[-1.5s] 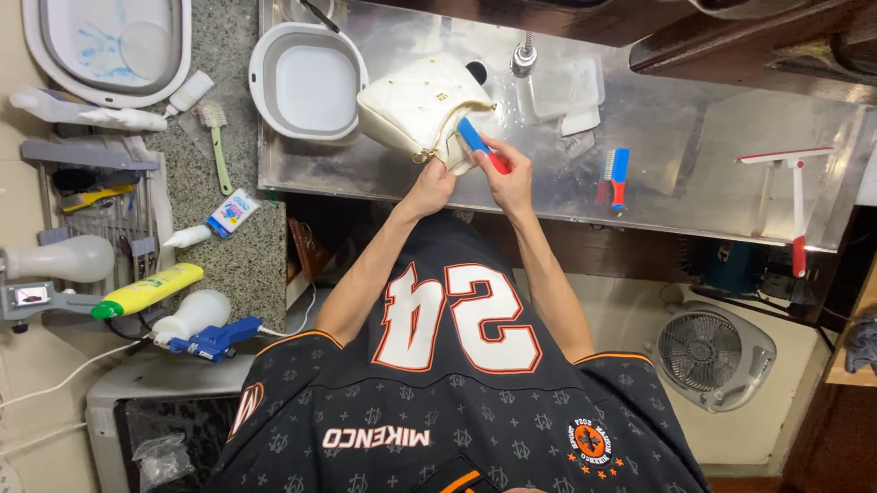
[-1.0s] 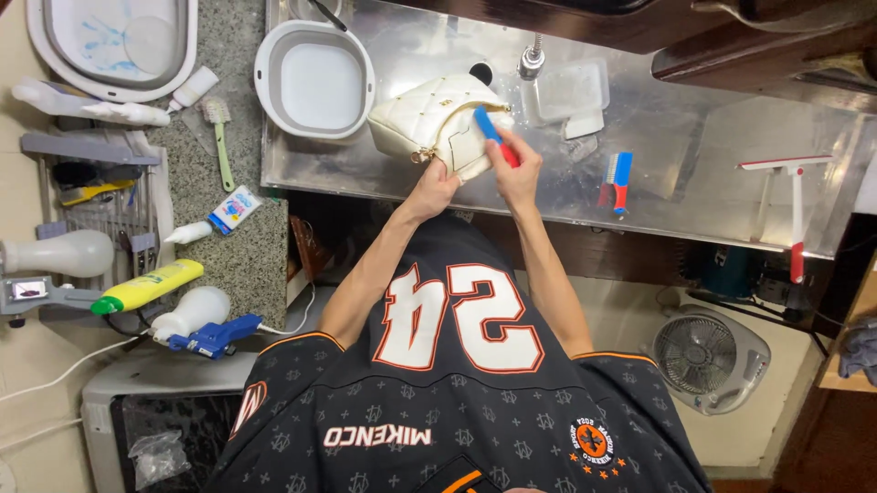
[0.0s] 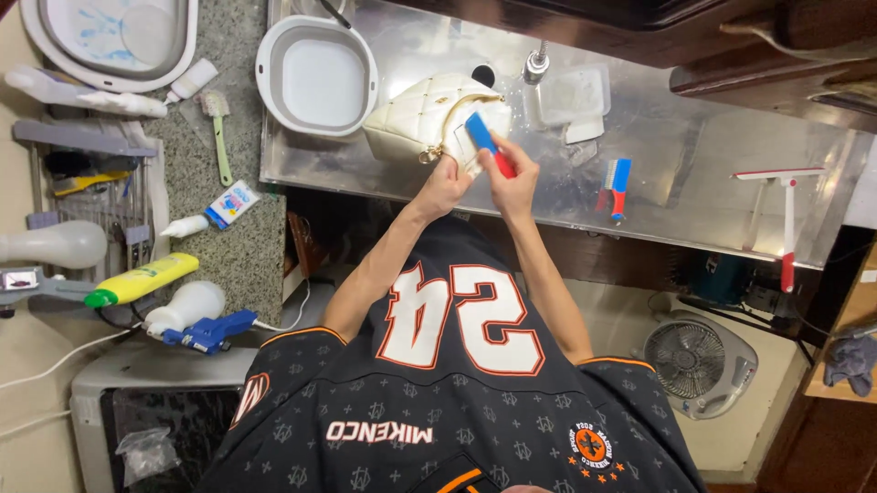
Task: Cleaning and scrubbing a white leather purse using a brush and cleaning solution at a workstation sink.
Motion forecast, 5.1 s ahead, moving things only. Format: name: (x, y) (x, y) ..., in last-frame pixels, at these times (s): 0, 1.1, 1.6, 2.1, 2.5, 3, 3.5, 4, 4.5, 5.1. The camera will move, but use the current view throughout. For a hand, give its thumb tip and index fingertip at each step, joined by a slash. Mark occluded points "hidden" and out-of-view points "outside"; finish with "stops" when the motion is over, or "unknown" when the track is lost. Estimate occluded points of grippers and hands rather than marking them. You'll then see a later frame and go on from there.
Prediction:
white quilted leather purse: (433, 119) (442, 112) (445, 117) (444, 111) (462, 112) (465, 110) (452, 118) (459, 123) (441, 136) (434, 141)
blue and red scrub brush: (489, 144) (479, 155) (498, 152) (506, 143) (479, 171) (483, 166) (487, 158) (564, 132) (511, 143) (494, 162)
left hand: (469, 178)/(476, 148) (436, 125)/(473, 117) (445, 136)/(473, 122) (446, 132)/(477, 121) (449, 132)/(484, 125) (451, 136)/(483, 130) (453, 145)/(477, 135) (421, 131)/(450, 119) (398, 127)/(451, 127) (439, 142)/(450, 150)
right hand: (484, 152)/(491, 133) (478, 165)/(478, 142) (495, 160)/(497, 138) (502, 149)/(508, 128) (476, 182)/(480, 159) (482, 176)/(487, 154) (486, 167)/(489, 145) (540, 142)/(549, 121) (481, 147)/(478, 143) (490, 177)/(491, 161)

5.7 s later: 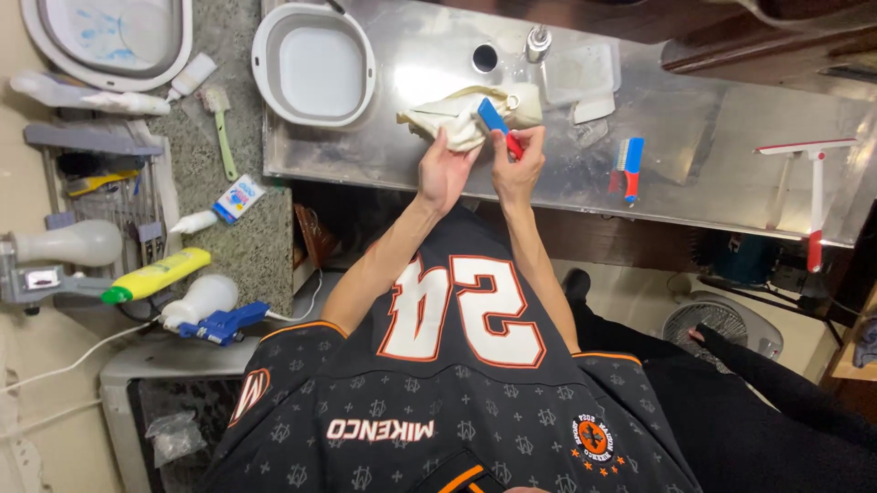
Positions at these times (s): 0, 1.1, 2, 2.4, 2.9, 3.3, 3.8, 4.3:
white quilted leather purse: (463, 115) (466, 111) (469, 123) (488, 112) (485, 111) (489, 113) (459, 119) (434, 122)
blue and red scrub brush: (500, 129) (512, 122) (513, 129) (494, 150) (503, 150) (490, 152) (528, 156) (469, 151)
left hand: (437, 129)/(462, 116) (441, 134)/(465, 123) (451, 140)/(476, 131) (451, 129)/(477, 133) (453, 127)/(479, 127) (457, 133)/(483, 127) (471, 139)/(471, 133) (413, 139)/(418, 133)
right hand: (495, 128)/(515, 138) (507, 124)/(528, 134) (508, 129)/(527, 142) (488, 155)/(514, 161) (496, 151)/(519, 161) (485, 155)/(512, 162) (536, 164)/(538, 164) (467, 154)/(473, 142)

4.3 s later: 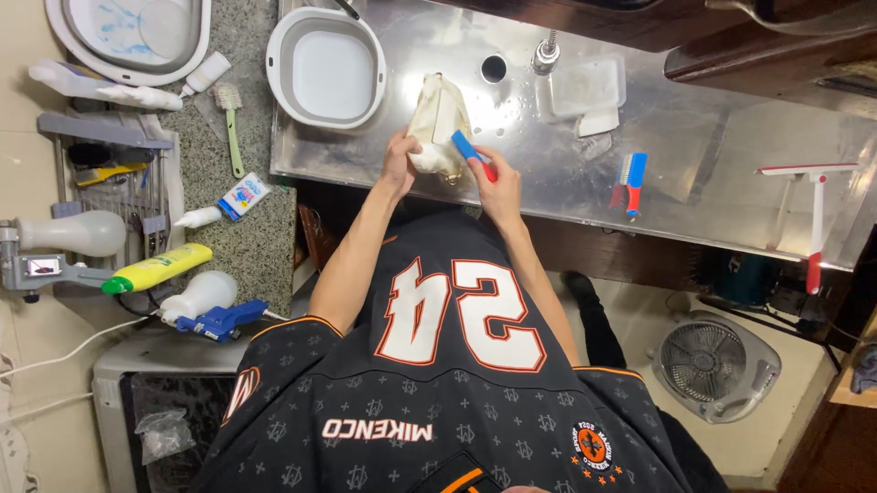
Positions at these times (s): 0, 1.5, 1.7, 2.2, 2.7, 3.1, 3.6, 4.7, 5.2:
white quilted leather purse: (438, 127) (464, 148) (469, 144) (464, 146) (470, 141) (427, 152) (434, 162) (429, 140) (443, 117)
blue and red scrub brush: (473, 156) (489, 127) (487, 136) (496, 128) (511, 134) (497, 162) (490, 155) (605, 92) (472, 145)
left hand: (417, 143)/(422, 138) (451, 158)/(462, 133) (450, 159)/(463, 133) (454, 160)/(463, 131) (455, 154)/(466, 122) (460, 172)/(479, 137) (395, 173)/(403, 179) (421, 166)/(427, 158) (452, 164)/(458, 145)
right hand: (471, 159)/(476, 148) (483, 132)/(492, 115) (481, 139)/(488, 121) (489, 132)/(496, 115) (504, 139)/(510, 127) (486, 158)/(480, 171) (477, 171)/(472, 172) (596, 92)/(605, 92) (483, 142)/(487, 131)

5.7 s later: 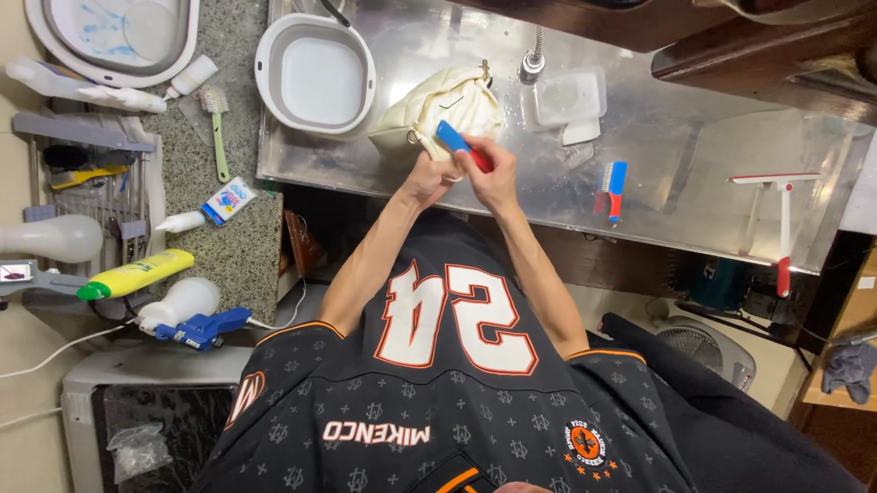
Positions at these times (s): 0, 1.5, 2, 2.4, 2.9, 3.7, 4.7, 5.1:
white quilted leather purse: (438, 115) (444, 114) (451, 117) (440, 144) (442, 151) (445, 153) (450, 153) (435, 143)
blue and red scrub brush: (463, 147) (465, 164) (490, 152) (518, 134) (518, 142) (535, 140) (496, 179) (492, 162)
left hand: (450, 177)/(456, 152) (435, 133)/(454, 120) (456, 139)/(469, 123) (463, 184)/(466, 175) (466, 192)/(471, 177) (461, 195)/(466, 189) (455, 173)/(464, 168) (446, 164)/(459, 157)
right hand: (470, 140)/(473, 128) (469, 162)/(476, 147) (492, 150)/(498, 136) (512, 140)/(518, 128) (507, 153)/(514, 142) (520, 148)/(527, 135) (477, 193)/(480, 188) (491, 165)/(495, 146)

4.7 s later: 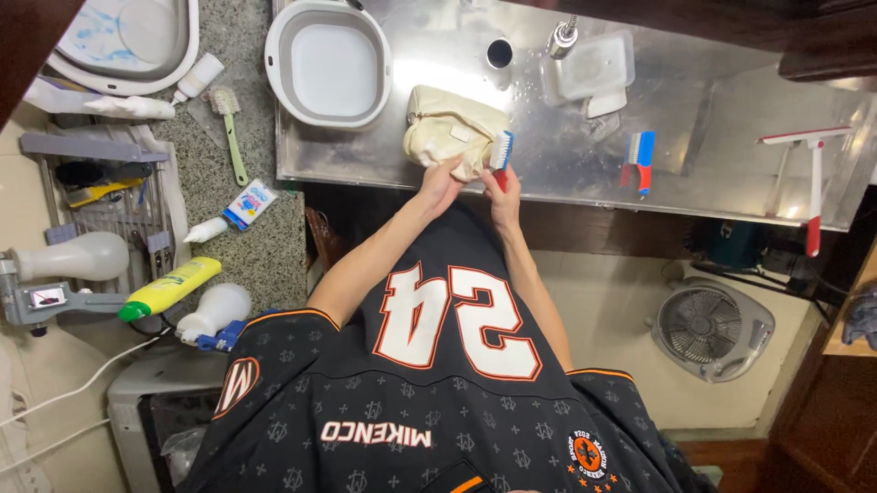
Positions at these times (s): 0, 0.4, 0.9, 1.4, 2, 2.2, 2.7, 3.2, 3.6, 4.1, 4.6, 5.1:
white quilted leather purse: (452, 131) (434, 123) (441, 108) (435, 107) (437, 130) (436, 126) (431, 121) (430, 124) (426, 122) (447, 133) (445, 136) (441, 112)
blue and red scrub brush: (502, 157) (492, 142) (499, 135) (478, 148) (506, 146) (504, 153) (497, 137) (490, 132) (488, 151) (472, 115) (474, 119) (474, 147)
left hand: (458, 152)/(468, 145) (446, 145)/(460, 135) (459, 148)/(467, 164) (449, 151)/(456, 169) (453, 151)/(465, 138) (452, 149)/(467, 139) (459, 170)/(466, 157) (459, 175)/(468, 159) (454, 175)/(461, 163) (427, 157)/(437, 151) (447, 116)/(433, 103) (422, 118)/(428, 109)
right hand: (481, 173)/(484, 168) (491, 145)/(495, 125) (500, 142)/(511, 122) (486, 147)/(497, 128) (491, 162)/(501, 141) (486, 166)/(496, 147) (484, 152)/(490, 137) (486, 137)/(491, 121) (476, 171)/(482, 156) (466, 128)/(476, 107) (469, 132)/(470, 128) (469, 154)/(475, 131)

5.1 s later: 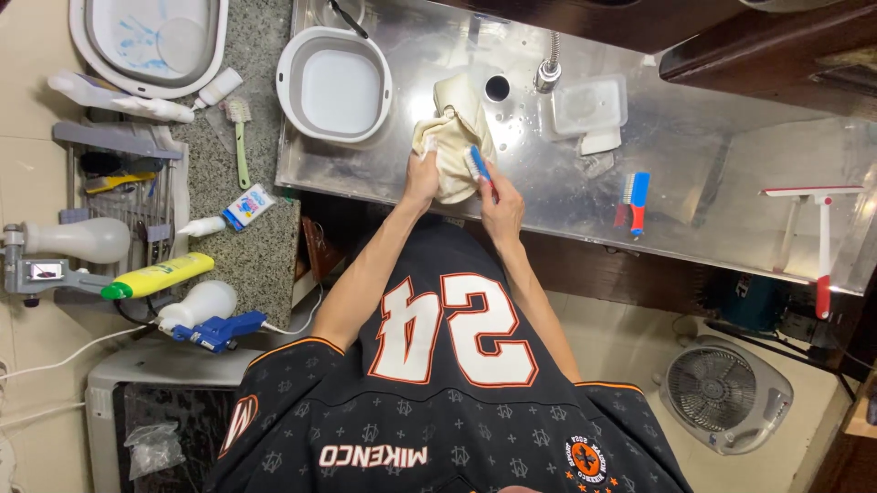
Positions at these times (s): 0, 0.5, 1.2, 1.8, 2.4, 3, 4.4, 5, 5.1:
white quilted leather purse: (454, 137) (443, 145) (460, 167) (460, 176) (463, 179) (468, 180) (480, 163) (481, 164) (489, 158)
blue and red scrub brush: (482, 171) (472, 162) (504, 150) (489, 145) (493, 151) (465, 155) (504, 144) (533, 167) (545, 150)
left hand: (435, 142)/(441, 135) (428, 153)/(435, 144) (434, 162)/(426, 159) (452, 142)/(450, 135) (448, 143)/(443, 145) (445, 151)/(446, 149) (445, 152)/(445, 152) (459, 143)/(460, 141) (462, 147)/(462, 146)
right hand: (478, 177)/(484, 156) (475, 169)/(484, 164) (507, 155)/(511, 157) (492, 160)/(495, 156) (493, 157)/(499, 145) (472, 157)/(473, 144) (499, 153)/(519, 147) (513, 169)/(521, 175) (525, 157)/(532, 164)

